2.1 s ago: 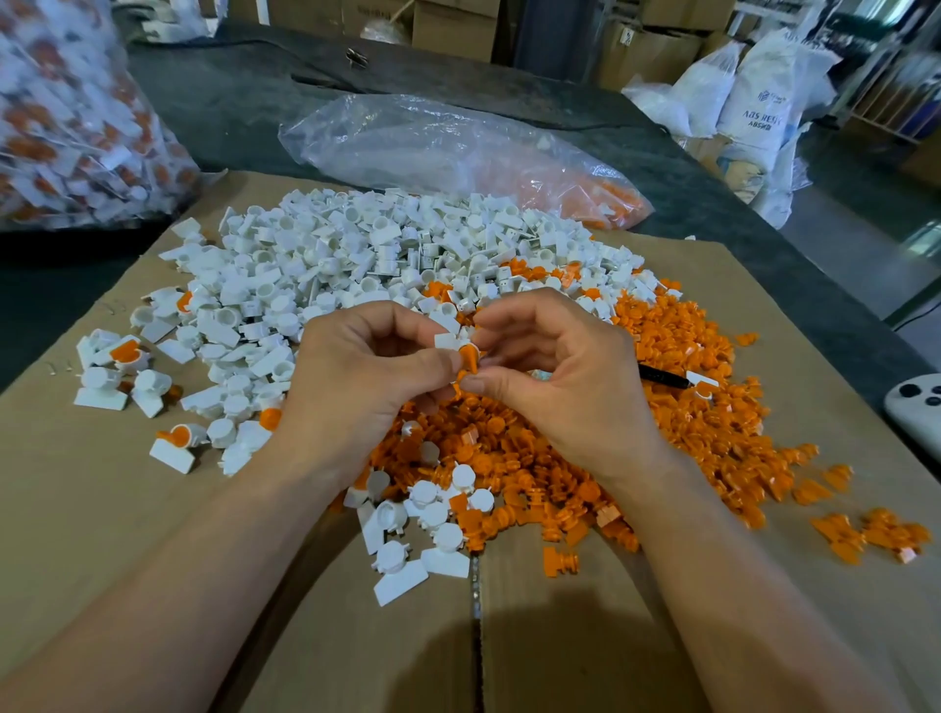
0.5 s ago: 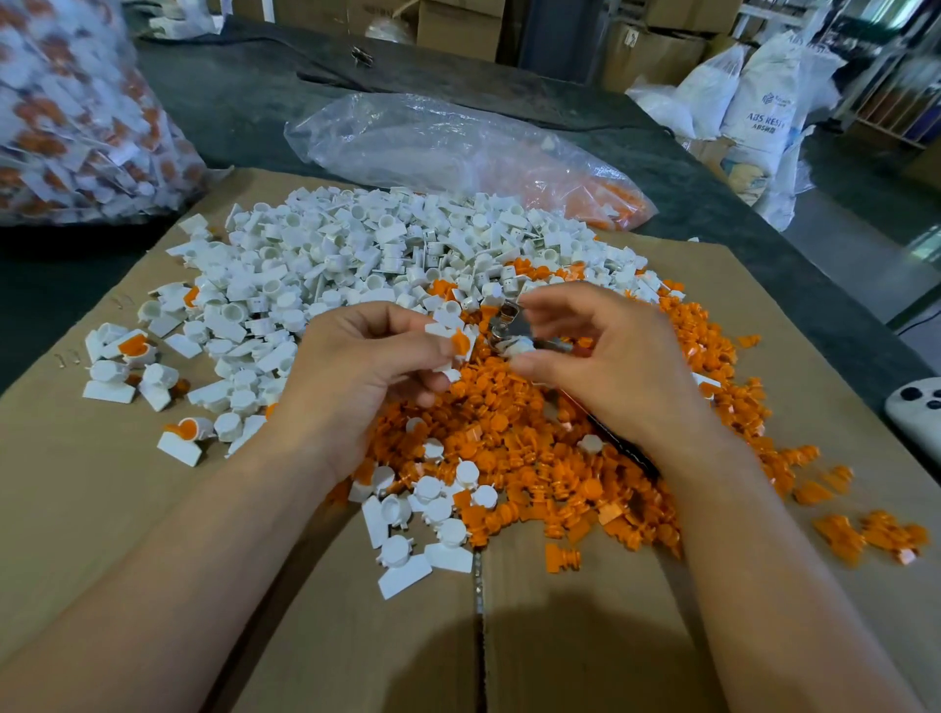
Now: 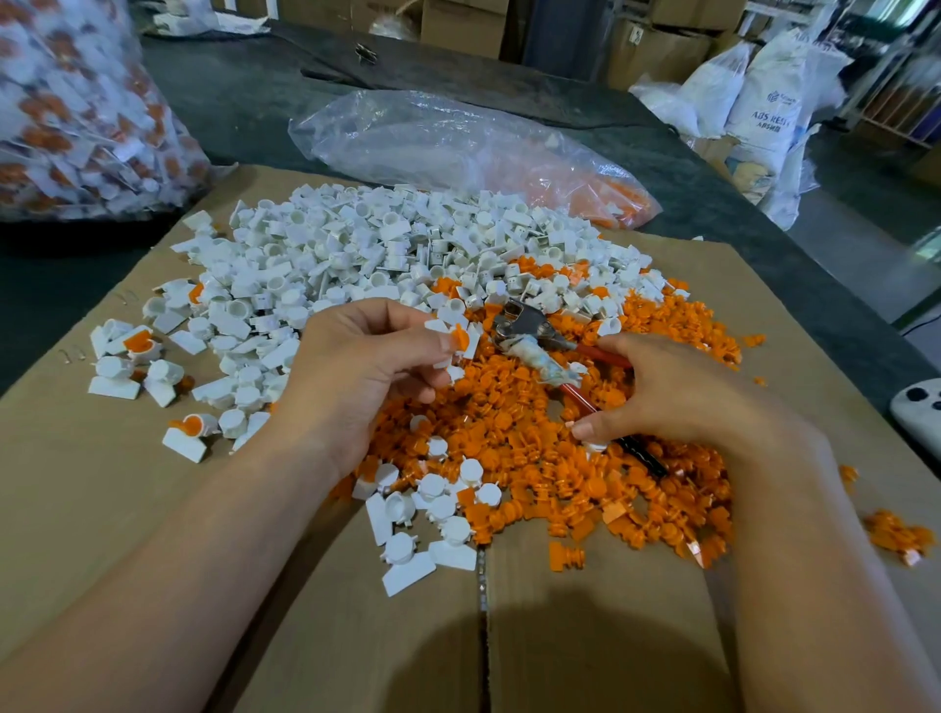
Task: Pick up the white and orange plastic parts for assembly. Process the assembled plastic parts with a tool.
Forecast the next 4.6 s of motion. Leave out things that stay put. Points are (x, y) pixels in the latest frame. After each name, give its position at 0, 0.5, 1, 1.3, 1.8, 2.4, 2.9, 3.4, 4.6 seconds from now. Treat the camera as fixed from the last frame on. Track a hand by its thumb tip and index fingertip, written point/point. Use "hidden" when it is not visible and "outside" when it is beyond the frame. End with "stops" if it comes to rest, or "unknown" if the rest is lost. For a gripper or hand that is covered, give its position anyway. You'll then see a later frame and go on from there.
red-handled pliers with cloth wrap: (562, 362) (573, 348) (594, 263) (537, 294) (492, 323) (485, 328) (484, 331) (481, 333) (550, 324)
white plastic part with orange insert: (453, 338) (456, 337) (436, 309) (411, 288) (402, 283) (399, 289) (393, 286) (392, 291) (253, 263)
left hand: (457, 348)/(442, 344) (464, 349)/(443, 340) (442, 317)/(424, 308) (420, 295)/(402, 289) (417, 293)/(403, 285) (409, 295)/(404, 291) (402, 291)/(397, 291) (402, 297)/(398, 297) (287, 282)/(290, 277)
right hand: (563, 428)/(587, 328) (594, 378)/(602, 306) (594, 313)/(595, 278) (529, 328)/(539, 281) (495, 356)/(509, 284) (485, 370)/(519, 356) (482, 371)/(502, 356) (482, 373)/(510, 368) (536, 360)/(585, 305)

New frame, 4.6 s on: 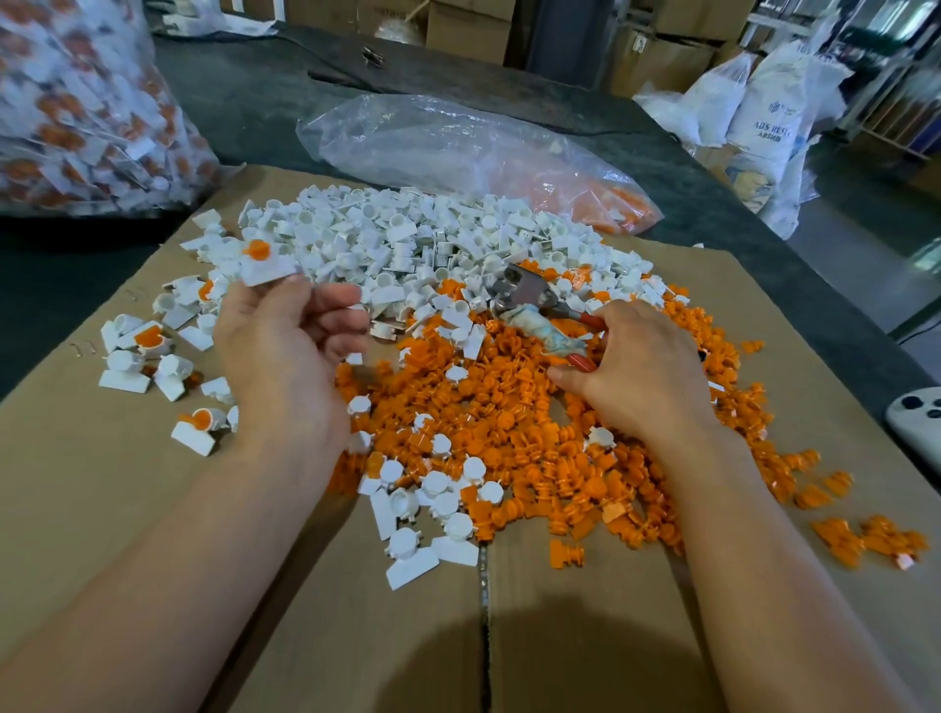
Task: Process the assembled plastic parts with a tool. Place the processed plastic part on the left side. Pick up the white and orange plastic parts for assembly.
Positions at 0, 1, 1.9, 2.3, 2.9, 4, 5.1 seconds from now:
red-handled pliers with cloth wrap: (553, 326) (552, 345) (538, 330) (640, 364) stops
white plastic part with orange insert: (265, 262) (162, 346) stops
white plastic part with tab: hidden hidden hidden (454, 319) (455, 316) (477, 345) (480, 338)
orange plastic insert: hidden hidden hidden hidden hidden (492, 357) (498, 337)
left hand: (297, 281)/(301, 276) (392, 324)/(400, 309) (463, 360)/(480, 333) (446, 316)/(454, 300) (464, 335)/(454, 325) (491, 381)/(500, 326) (499, 372)/(490, 320)
right hand: (538, 362)/(587, 309) (527, 375)/(575, 311) (519, 339)/(526, 310) (479, 381)/(475, 374) (467, 426)/(459, 419) (488, 352)/(491, 351) (486, 346)/(500, 320)

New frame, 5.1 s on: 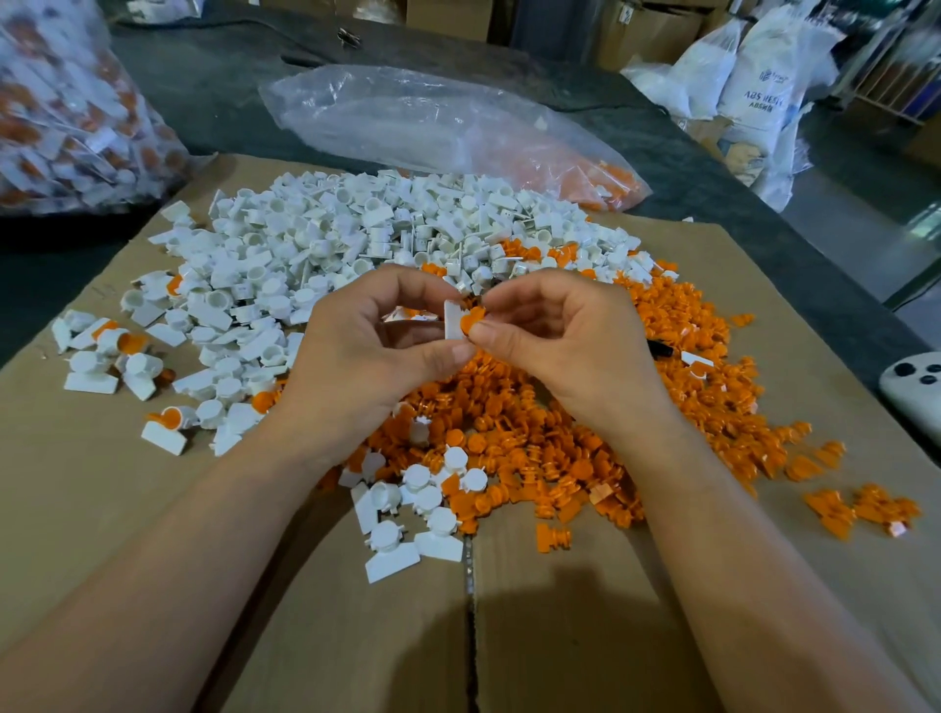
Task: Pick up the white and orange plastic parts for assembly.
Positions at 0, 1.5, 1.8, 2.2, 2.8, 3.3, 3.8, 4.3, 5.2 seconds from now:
white plastic part with tab: (454, 320) (457, 336) (455, 329) (449, 323) (438, 337) stops
orange plastic insert: (473, 319) (474, 336) (472, 338) (461, 339) (455, 341) (455, 345) (454, 340) (451, 338) (459, 340)
left hand: (475, 355)/(464, 301) (470, 360)/(470, 316) (466, 337)/(485, 301) (451, 332)/(458, 318) (450, 339)/(444, 334) (452, 353)/(456, 350) (446, 344)/(443, 342) (444, 342)/(440, 342) (453, 339)/(448, 337)
right hand: (462, 329)/(474, 301) (472, 338)/(482, 359) (464, 345)/(483, 361) (449, 347)/(471, 365) (450, 350)/(443, 314) (455, 351)/(448, 317) (453, 351)/(440, 309) (454, 353)/(437, 309) (448, 360)/(450, 314)

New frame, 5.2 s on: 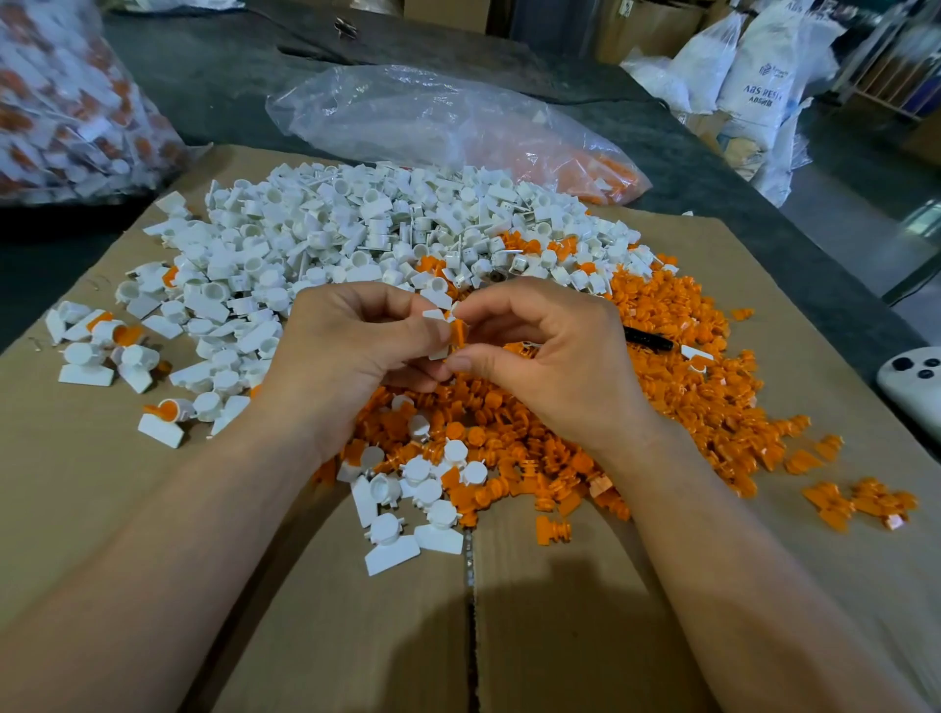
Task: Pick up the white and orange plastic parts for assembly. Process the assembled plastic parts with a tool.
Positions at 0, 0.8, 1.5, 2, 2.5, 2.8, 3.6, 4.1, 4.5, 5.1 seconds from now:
red-handled pliers with cloth wrap: (632, 335) (632, 335) (549, 328) (552, 330) (559, 317) (580, 259) (485, 289) (476, 298) (472, 302) (458, 310)
white plastic part with tab: (438, 329) (439, 322) (432, 321) (432, 323) (423, 318) (414, 306) (375, 264) (366, 259) (364, 260) (354, 267)
orange plastic insert: (457, 332) (462, 335) (446, 321) (447, 321) (437, 318) (430, 305) (389, 253) (383, 252) (381, 258) (371, 263)
left hand: (451, 331)/(446, 329) (453, 335)/(451, 327) (440, 323)/(435, 317) (439, 323)/(436, 318) (434, 322)/(426, 317) (427, 309)/(411, 305) (391, 263)/(384, 260) (382, 260)/(375, 259) (380, 258)/(377, 256) (369, 265)/(366, 266)
right hand: (446, 353)/(448, 306) (448, 353)/(444, 315) (553, 365)/(582, 304) (548, 384)/(584, 297) (582, 348)/(602, 309) (610, 305)/(608, 268) (495, 324)/(508, 268) (484, 329)/(497, 270) (475, 339)/(511, 329) (462, 348)/(506, 354)

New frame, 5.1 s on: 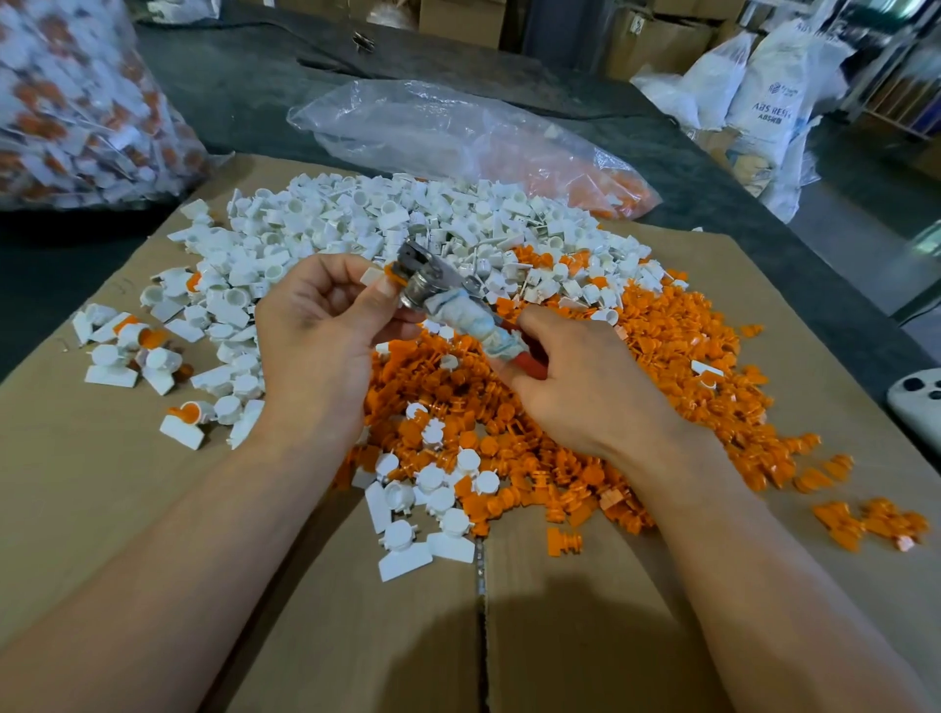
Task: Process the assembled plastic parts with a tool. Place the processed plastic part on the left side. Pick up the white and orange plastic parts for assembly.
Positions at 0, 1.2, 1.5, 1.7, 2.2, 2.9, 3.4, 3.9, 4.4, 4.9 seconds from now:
red-handled pliers with cloth wrap: (476, 322) (545, 296) (582, 292) (588, 298) (581, 306) (573, 319) (579, 316) (588, 310) stops
white plastic part with tab: (376, 278) (341, 261) (207, 250) (167, 277) (47, 357) stops
orange plastic insert: (394, 275) (336, 247) (185, 251) (154, 281) (65, 370) stops
white plastic part with tab: hidden hidden hidden hidden hidden hidden hidden (406, 298) (424, 315) (418, 317)
left hand: (389, 276)/(388, 278) (364, 267)/(348, 262) (201, 259)/(251, 263) unknown
right hand: (477, 359)/(521, 366) (532, 336)/(582, 295) (569, 333)/(627, 297) (572, 339)/(636, 299) (561, 347)/(628, 298) (545, 355)/(604, 307) (558, 309)/(604, 276) (476, 357)/(463, 338) (472, 361)/(464, 349) (469, 357)/(470, 349)

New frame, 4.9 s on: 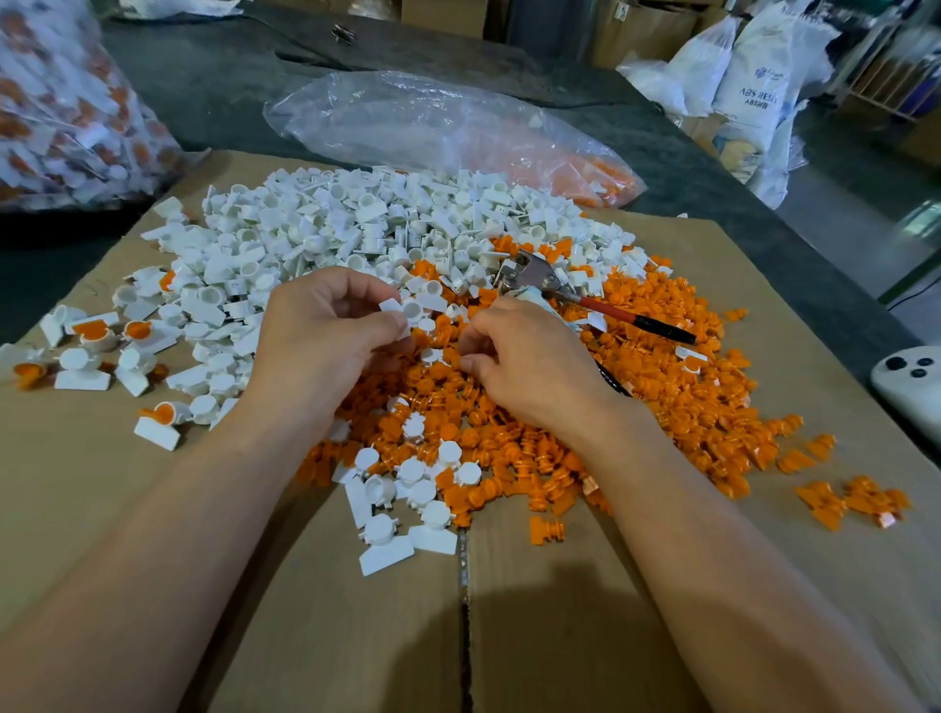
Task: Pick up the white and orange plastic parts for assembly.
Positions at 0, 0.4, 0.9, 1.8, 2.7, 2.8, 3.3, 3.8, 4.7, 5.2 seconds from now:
white plastic part with tab: (396, 310) (396, 308) (395, 308) (422, 321) (444, 323) (444, 323) (430, 307) (447, 323) (422, 314) (423, 311)
left hand: (407, 317)/(401, 299) (405, 316)/(403, 298) (404, 315)/(402, 299) (427, 329)/(420, 315) (452, 339)/(452, 322) (453, 341)/(454, 322) (439, 329)/(440, 304) (462, 335)/(463, 311) (437, 328)/(440, 315) (435, 330)/(432, 317)
right hand: (450, 349)/(452, 342) (464, 369)/(453, 353) (499, 347)/(477, 329) (486, 302)/(500, 282) (453, 324)/(472, 320) (452, 325)/(473, 319) (446, 324)/(443, 305) (458, 319)/(472, 356) (444, 328)/(452, 346) (432, 343)/(441, 288)

